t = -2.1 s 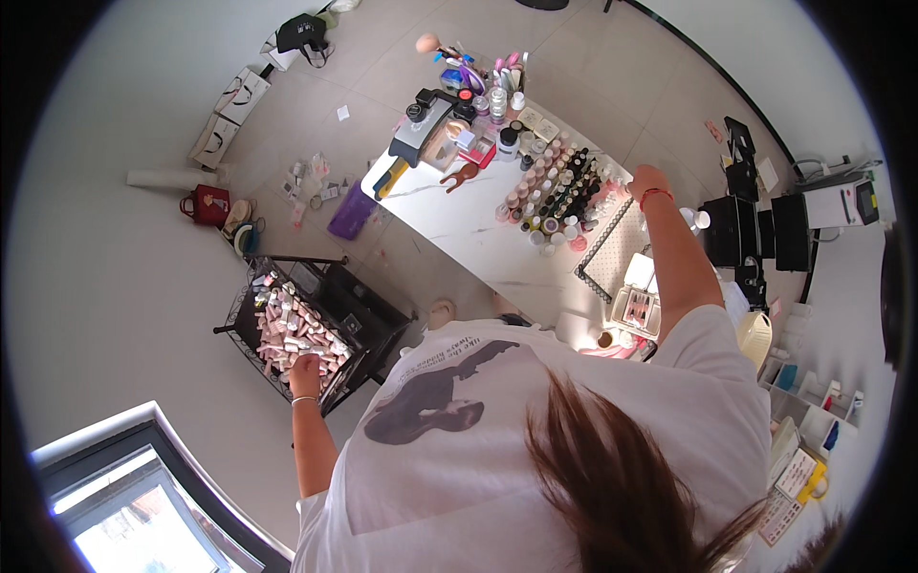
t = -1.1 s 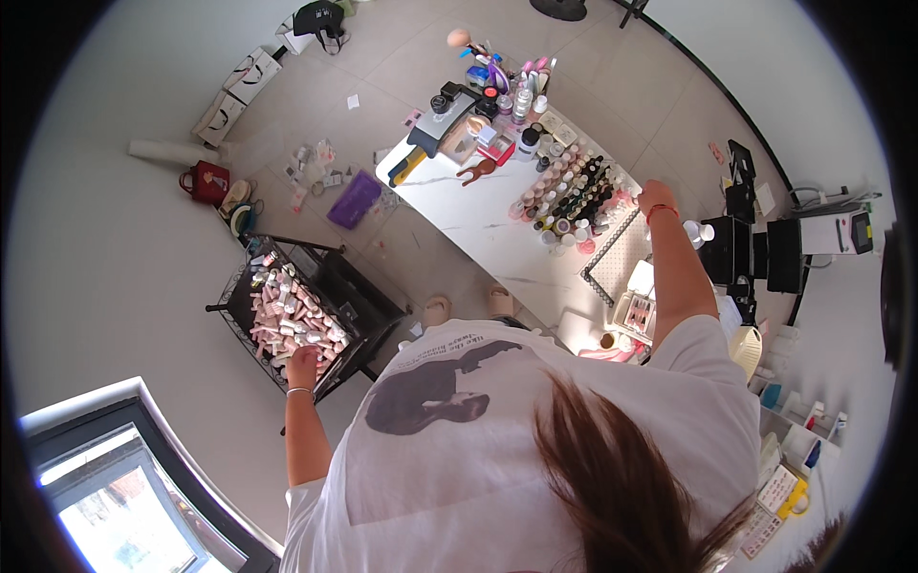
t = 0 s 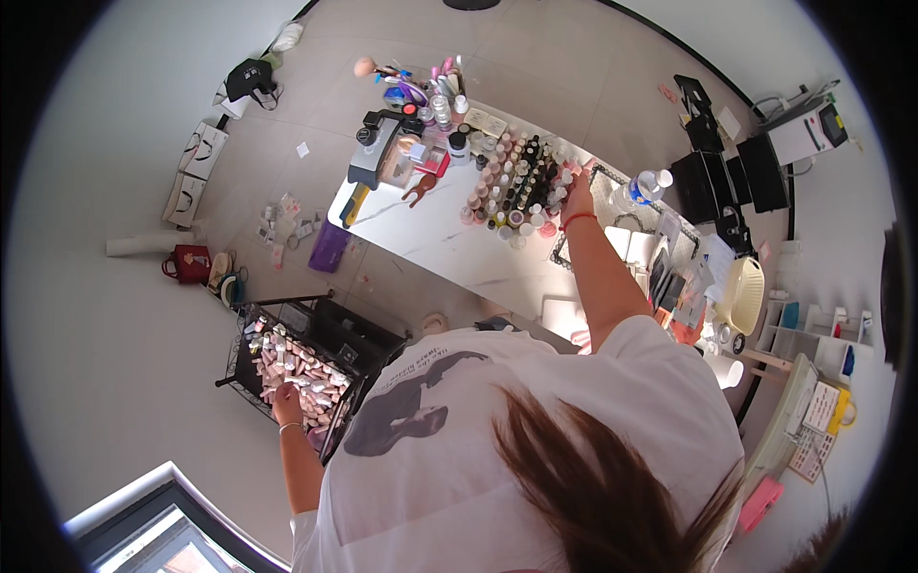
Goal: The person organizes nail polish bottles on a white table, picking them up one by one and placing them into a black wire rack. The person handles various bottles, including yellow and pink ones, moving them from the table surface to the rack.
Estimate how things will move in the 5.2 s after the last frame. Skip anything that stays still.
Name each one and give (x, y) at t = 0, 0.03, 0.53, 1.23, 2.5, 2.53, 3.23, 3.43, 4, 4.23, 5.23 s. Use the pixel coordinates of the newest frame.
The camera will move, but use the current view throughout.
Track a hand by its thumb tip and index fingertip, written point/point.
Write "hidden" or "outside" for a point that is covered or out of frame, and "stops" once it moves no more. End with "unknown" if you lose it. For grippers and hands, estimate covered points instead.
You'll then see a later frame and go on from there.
pale pink nail polish bottle: hidden hidden hidden hidden (277, 371) (276, 373) (359, 339) (413, 286) (547, 217) (589, 196) (588, 169)
left hand: (293, 386)/(290, 381) (293, 386)/(287, 380) (298, 386)/(282, 379) (302, 390)/(284, 382) (281, 375)/(276, 374) (283, 373)/(277, 371) (301, 367)/(295, 362) (299, 392)/(287, 388) (270, 401)/(269, 399) (253, 382)/(250, 380) (282, 371)/(278, 369)
right hand: (585, 169)/(562, 166) (586, 169)/(563, 166) (586, 193)/(572, 197) (585, 200)/(568, 199) (405, 310)/(401, 300) (393, 316)/(387, 305) (357, 336)/(359, 328) (420, 279)/(421, 275) (562, 204)/(561, 206) (596, 191)/(601, 187) (591, 167)/(598, 163)

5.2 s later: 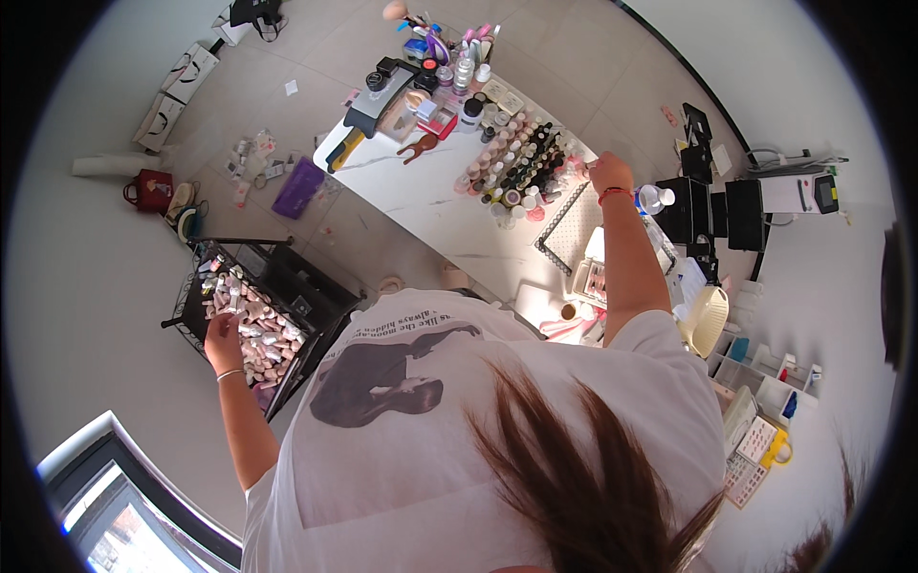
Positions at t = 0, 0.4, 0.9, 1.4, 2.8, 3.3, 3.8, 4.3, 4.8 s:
nude pink nail polish bottle: (234, 308) (237, 310) (294, 256) (374, 251) (580, 173) (580, 171) (584, 171) hidden hidden
left hand: (234, 319)/(229, 316) (236, 318)/(232, 314) (263, 251)/(263, 231) (362, 223)/(368, 201) (243, 348)/(243, 342) (248, 353)/(246, 348) (247, 354)/(245, 349) (237, 347)/(236, 345) (246, 330)/(236, 328)
right hand: (592, 167)/(599, 165) (592, 165)/(599, 163) (499, 178)/(500, 168) (367, 247)/(373, 228) (584, 177)/(592, 175) (586, 170)/(594, 171) (585, 168)/(596, 170) (525, 167)/(530, 166) (411, 265)/(413, 259)

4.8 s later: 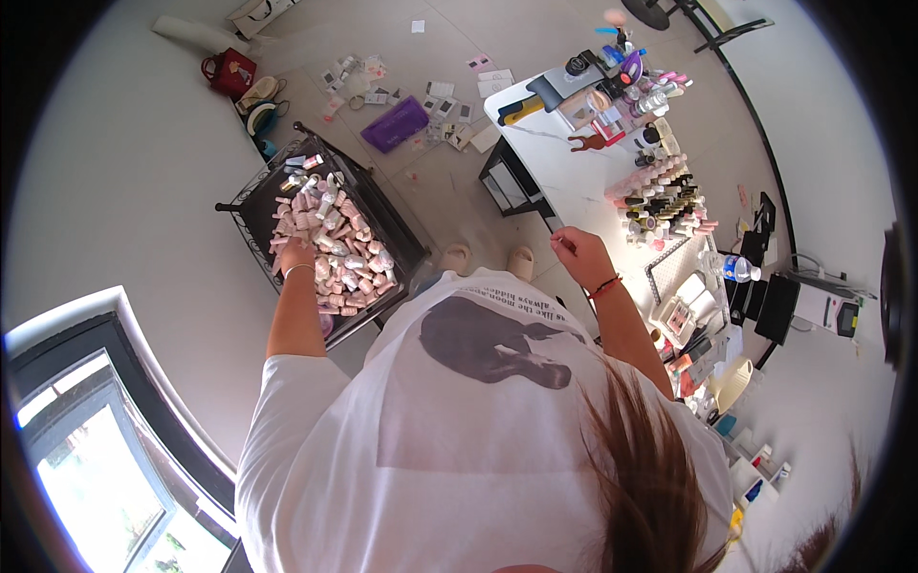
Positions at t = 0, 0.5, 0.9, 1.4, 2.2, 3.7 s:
clear water bottle with blue label: (734, 268) (734, 268) (734, 268) (734, 268) (734, 268) (763, 215)
light pink nail polish bottle: hidden (314, 217) (487, 203) (659, 226) (685, 227) hidden
left hand: (309, 244)/(298, 239) (312, 221)/(307, 214) (478, 204)/(472, 186) (480, 213)/(483, 199) (319, 259)/(319, 253) (428, 218)/(408, 176)
right hand: (556, 244)/(557, 239) (535, 233)/(537, 228) (491, 222)/(497, 198) (664, 223)/(672, 216) (690, 230)/(695, 232) (749, 202)/(767, 206)

